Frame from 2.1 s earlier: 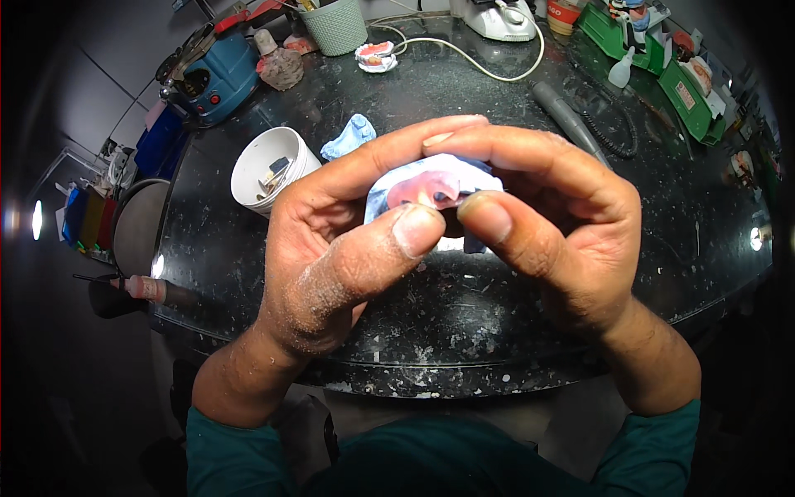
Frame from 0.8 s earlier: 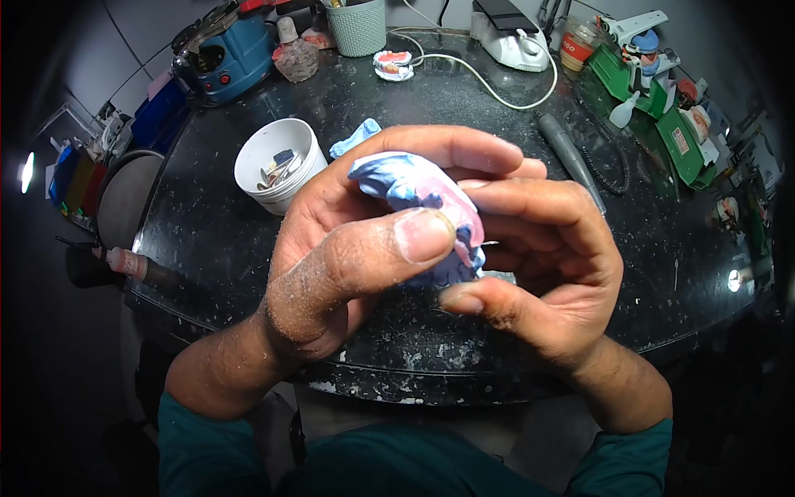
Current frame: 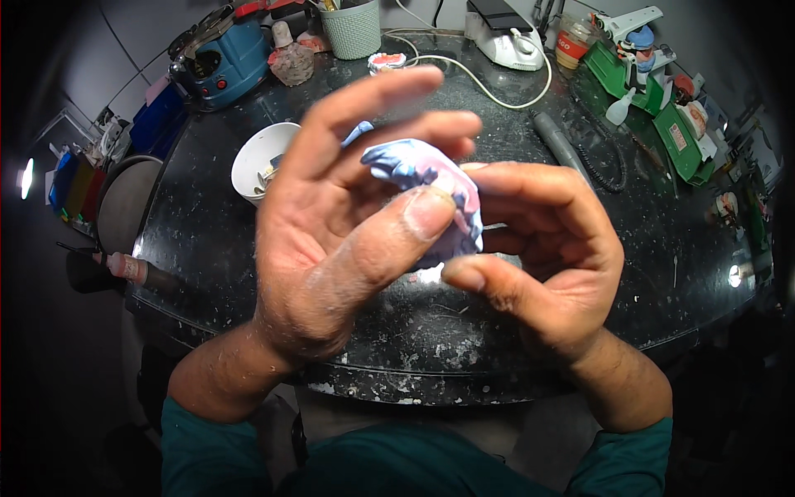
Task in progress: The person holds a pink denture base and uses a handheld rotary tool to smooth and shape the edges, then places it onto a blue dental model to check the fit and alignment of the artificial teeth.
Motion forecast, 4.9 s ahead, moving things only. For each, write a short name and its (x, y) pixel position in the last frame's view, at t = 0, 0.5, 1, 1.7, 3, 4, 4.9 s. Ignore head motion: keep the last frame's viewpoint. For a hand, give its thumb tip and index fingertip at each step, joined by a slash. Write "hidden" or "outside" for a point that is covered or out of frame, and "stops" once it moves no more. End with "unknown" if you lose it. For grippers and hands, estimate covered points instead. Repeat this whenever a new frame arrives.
blue horseshoe-shaped dental model: (425, 196) (466, 209) (468, 215) (445, 232) (445, 232) (445, 232) (465, 249)
pink partial denture: (452, 190) (458, 176) (460, 199) (442, 153) (425, 188) (445, 194) (454, 221)
dark blue articulating paper: hidden hidden hidden hidden (472, 179) (465, 217) (463, 232)
left hand: (426, 211)/(426, 86) (415, 215)/(447, 165) (412, 223)/(442, 185) (433, 179)/(439, 122) (427, 192)/(426, 185) (441, 203)/(441, 193) (451, 235)/(440, 220)
right hand: (448, 294)/(475, 173) (473, 247)/(479, 155) (478, 254)/(480, 154) (459, 194)/(453, 177) (477, 187)/(467, 164) (488, 197)/(479, 195) (475, 226)/(456, 204)

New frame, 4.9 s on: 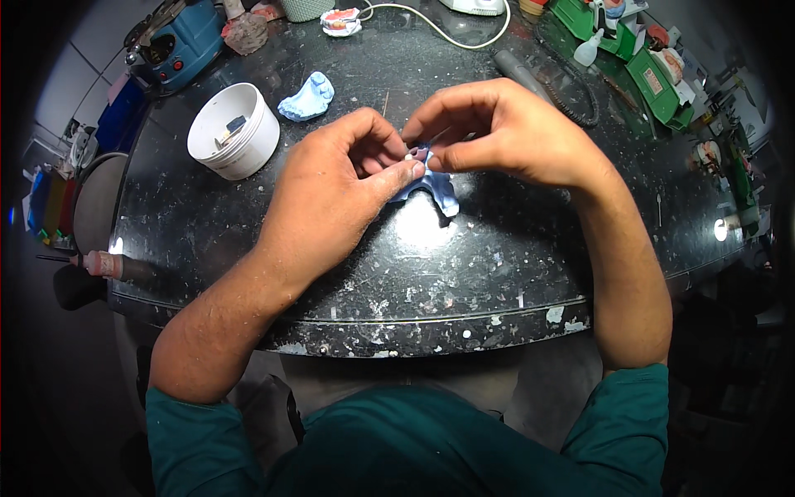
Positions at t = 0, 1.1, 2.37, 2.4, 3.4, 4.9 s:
blue horseshoe-shaped dental model: (429, 183) (421, 184) (427, 191) (427, 191) (385, 166) (359, 155)
pink partial denture: (415, 155) (400, 151) (409, 165) (410, 164) (377, 140) (358, 132)
dark blue articulating paper: (425, 166) (413, 171) (415, 173) (415, 173) (381, 150) (355, 146)
left hand: (413, 171)/(400, 157) (387, 185)/(379, 165) (400, 181)/(392, 168) (399, 181)/(393, 167) (353, 86)/(435, 135) (339, 89)/(392, 126)
right hand: (436, 158)/(415, 139) (418, 149)/(406, 137) (439, 166)/(424, 145) (441, 167)/(425, 146) (410, 152)/(415, 131) (400, 149)/(374, 114)

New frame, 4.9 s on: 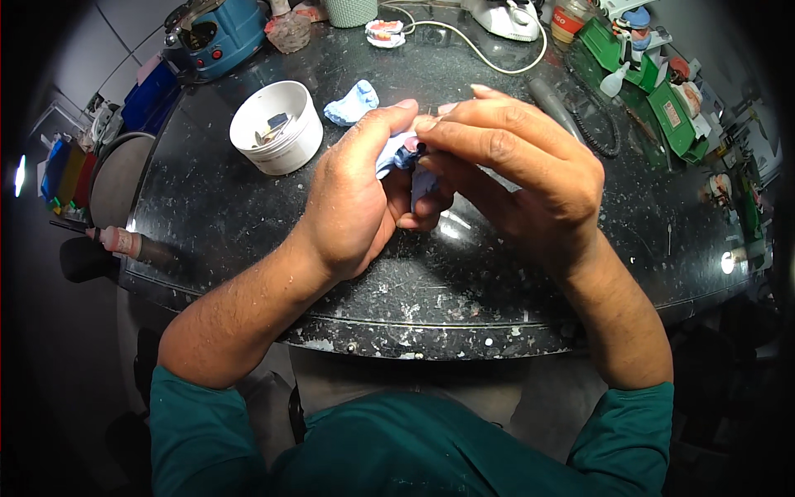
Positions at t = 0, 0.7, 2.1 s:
dark blue articulating paper: (407, 157) (418, 148) (437, 148)
left hand: (395, 101)/(440, 142) (386, 88)/(445, 132) (420, 134)/(471, 114)

